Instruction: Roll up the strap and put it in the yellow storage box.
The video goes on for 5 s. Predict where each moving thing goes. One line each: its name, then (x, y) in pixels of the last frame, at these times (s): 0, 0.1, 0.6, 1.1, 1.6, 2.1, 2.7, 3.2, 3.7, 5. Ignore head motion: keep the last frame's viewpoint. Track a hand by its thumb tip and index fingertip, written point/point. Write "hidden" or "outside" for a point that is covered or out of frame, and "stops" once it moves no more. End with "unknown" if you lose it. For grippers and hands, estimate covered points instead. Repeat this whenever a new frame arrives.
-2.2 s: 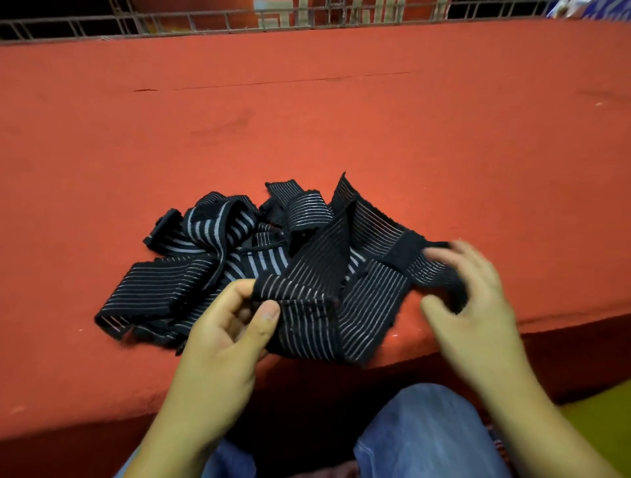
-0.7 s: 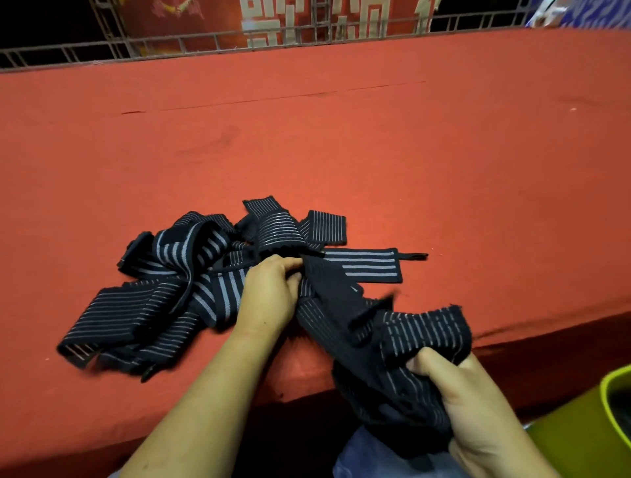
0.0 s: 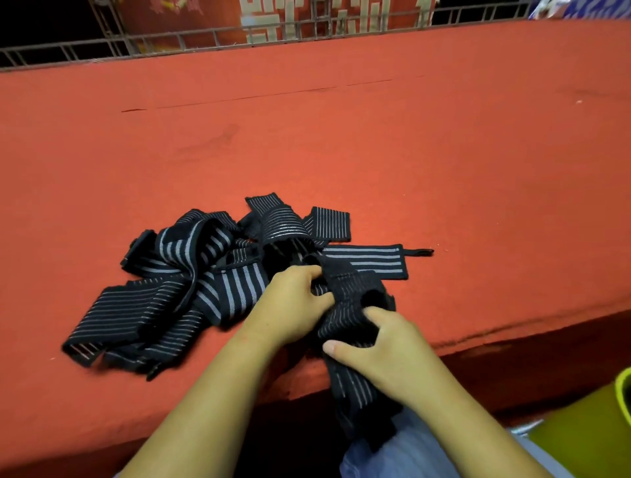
black strap with thin white stripes: (357, 345) (353, 345) (347, 379) (377, 365) (355, 415) (304, 434) (299, 463) (312, 420) (328, 406) (350, 414)
black strap with thin white stripes: (347, 281) (346, 276) (339, 286) (268, 305) stops
left hand: (337, 290)/(342, 280) (331, 284)/(338, 279) (325, 302)/(338, 288) (253, 292)/(254, 290) (275, 334)/(279, 349) (265, 376)/(275, 391) (181, 338)/(192, 331) (158, 337)/(174, 323) (177, 334)/(192, 329) (259, 351)/(244, 389)
right hand: (325, 345)/(337, 332) (316, 348)/(341, 330) (328, 326)/(324, 328) (372, 340)/(367, 340) (357, 402)/(341, 380) (252, 467)/(263, 417) outside/(333, 454) (413, 372)/(389, 376) (429, 369)/(393, 368) (418, 345)/(407, 338)

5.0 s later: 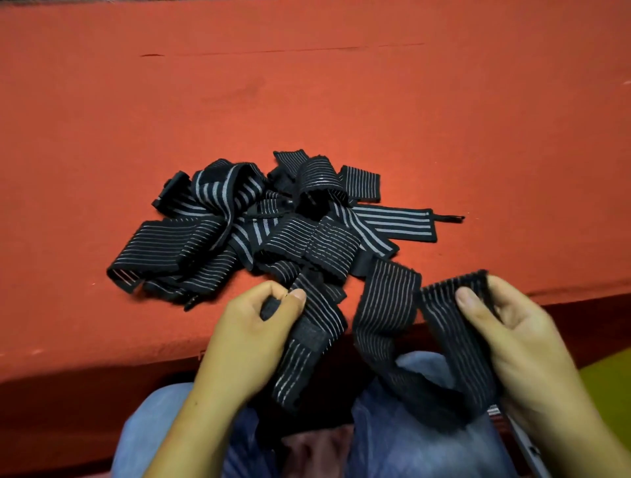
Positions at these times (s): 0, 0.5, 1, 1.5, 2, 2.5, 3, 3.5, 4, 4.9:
black strap with thin white stripes: (385, 350) (373, 341) (335, 380) (346, 378) (382, 315) (330, 361) (339, 341) (340, 340) (333, 346) (327, 346)
left hand: (297, 290)/(282, 321) (297, 289)/(291, 320) (253, 290)/(258, 311) (270, 312)/(286, 315) (330, 341)/(350, 334) (306, 310)/(313, 282) (297, 301)/(318, 271) (295, 299)/(327, 277) (313, 307)/(329, 285) (305, 307)/(324, 291)
right hand: (457, 294)/(445, 287) (390, 285)/(392, 292) (357, 393)/(346, 370) (377, 352)/(350, 295) (428, 234)/(391, 212) (346, 322)/(329, 309) (364, 292)/(352, 286) (362, 288)/(352, 285) (349, 299)/(353, 274) (349, 303)/(341, 271)

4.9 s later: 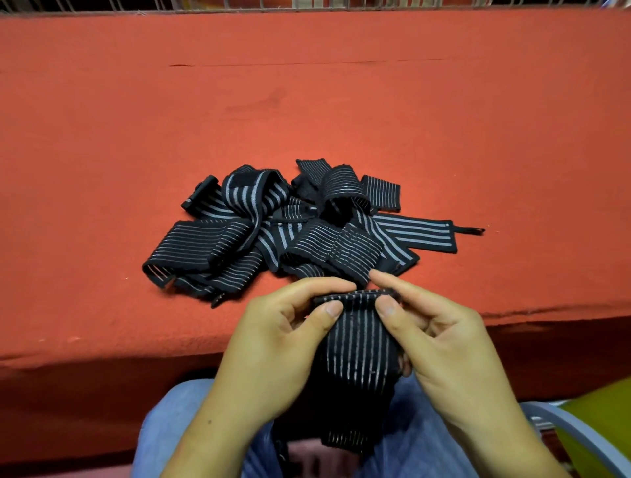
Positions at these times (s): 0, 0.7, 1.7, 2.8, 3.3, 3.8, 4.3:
black strap with thin white stripes: (357, 345) (353, 322) (353, 344) (349, 333) (352, 339) (354, 329) (353, 325)
left hand: (335, 307)/(355, 292) (334, 308)/(341, 271) (336, 326)/(359, 305) (335, 327)/(345, 304) (333, 332)/(346, 305) (344, 324)/(336, 283) (342, 333)/(347, 302)
right hand: (380, 304)/(372, 273) (378, 319)/(370, 276) (376, 324)/(359, 302) (370, 328)/(353, 318) (371, 324)/(352, 315) (369, 318)/(364, 277) (359, 335)/(354, 301)

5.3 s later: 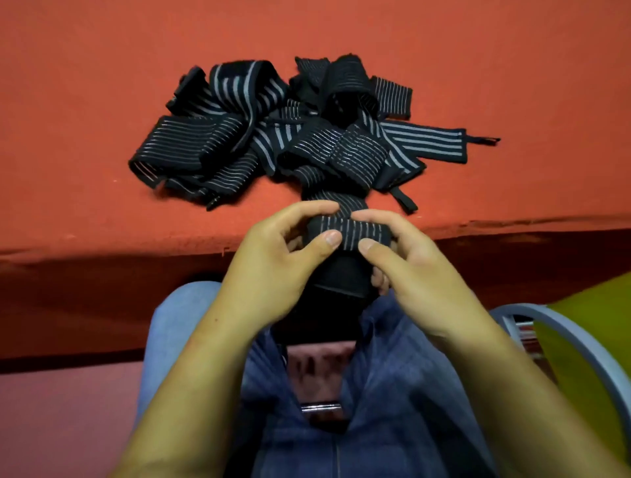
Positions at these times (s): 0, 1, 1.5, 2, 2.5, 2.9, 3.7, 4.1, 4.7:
black strap with thin white stripes: (347, 246) (351, 244) (363, 248) (355, 240) (365, 240) (354, 235) (344, 249) (347, 252) (344, 248)
left hand: (333, 237)/(338, 208) (340, 239)/(337, 204) (348, 255)/(361, 228) (346, 212)/(344, 189) (358, 225)/(360, 210) (349, 240)/(350, 211) (329, 219)/(340, 189) (328, 248)/(344, 225) (334, 244)/(333, 211)
right hand: (364, 244)/(351, 221) (362, 237)/(348, 227) (377, 229)/(359, 239) (366, 237)/(354, 214) (376, 226)/(368, 202) (368, 234)/(353, 228) (357, 233)/(342, 226) (359, 235)/(343, 236) (350, 245)/(348, 223)

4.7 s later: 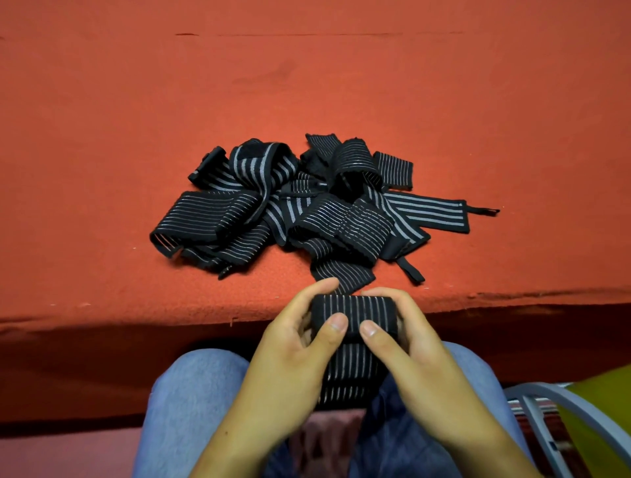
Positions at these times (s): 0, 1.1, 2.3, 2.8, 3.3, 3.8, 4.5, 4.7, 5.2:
black strap with thin white stripes: (353, 327) (361, 321) (375, 321) (376, 334) (375, 329) (376, 334) (501, 307) outside outside
left hand: (343, 324)/(341, 288) (346, 303)/(358, 290) (367, 315)/(364, 277) (362, 339)/(375, 309) (355, 342)/(370, 300) (377, 325)/(374, 312) (484, 309)/(489, 260) outside outside
right hand: (359, 324)/(357, 301) (373, 317)/(364, 285) (379, 303)/(365, 296) (383, 309)/(369, 303) (383, 302)/(362, 313) (379, 328)/(369, 321) (470, 320)/(474, 299) outside/(618, 319) outside

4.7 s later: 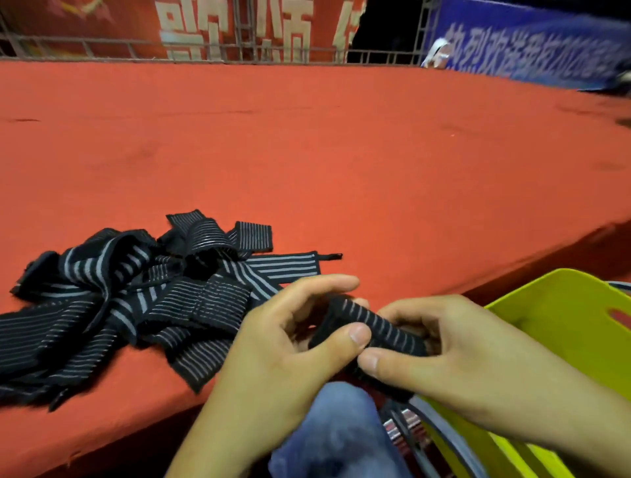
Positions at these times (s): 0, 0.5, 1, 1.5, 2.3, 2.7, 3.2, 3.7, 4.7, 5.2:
black strap with thin white stripes: (373, 340) (551, 337) (610, 368) (594, 390) (584, 393) (595, 394) hidden hidden hidden hidden
black strap with thin white stripes: (195, 315) (195, 315) (195, 315) (195, 315) (195, 315) (195, 315) (210, 315) (214, 314) (236, 325) (237, 330)
left hand: (361, 337)/(361, 290) (462, 345)/(472, 330) (468, 360)/(476, 342) (478, 361)/(481, 342) (481, 364)/(484, 343) (469, 364)/(474, 334) (216, 334)/(208, 283) (205, 324)/(210, 316) (171, 321)/(174, 303) (86, 339)/(66, 314)
right hand: (354, 356)/(356, 347) (533, 342)/(529, 343) (599, 371)/(627, 378) (589, 383)/(612, 399) (581, 398)/(596, 383) (549, 324)/(581, 345) (315, 301)/(316, 307) (211, 323)/(222, 300) (278, 319)/(252, 312) (271, 306)/(263, 296)

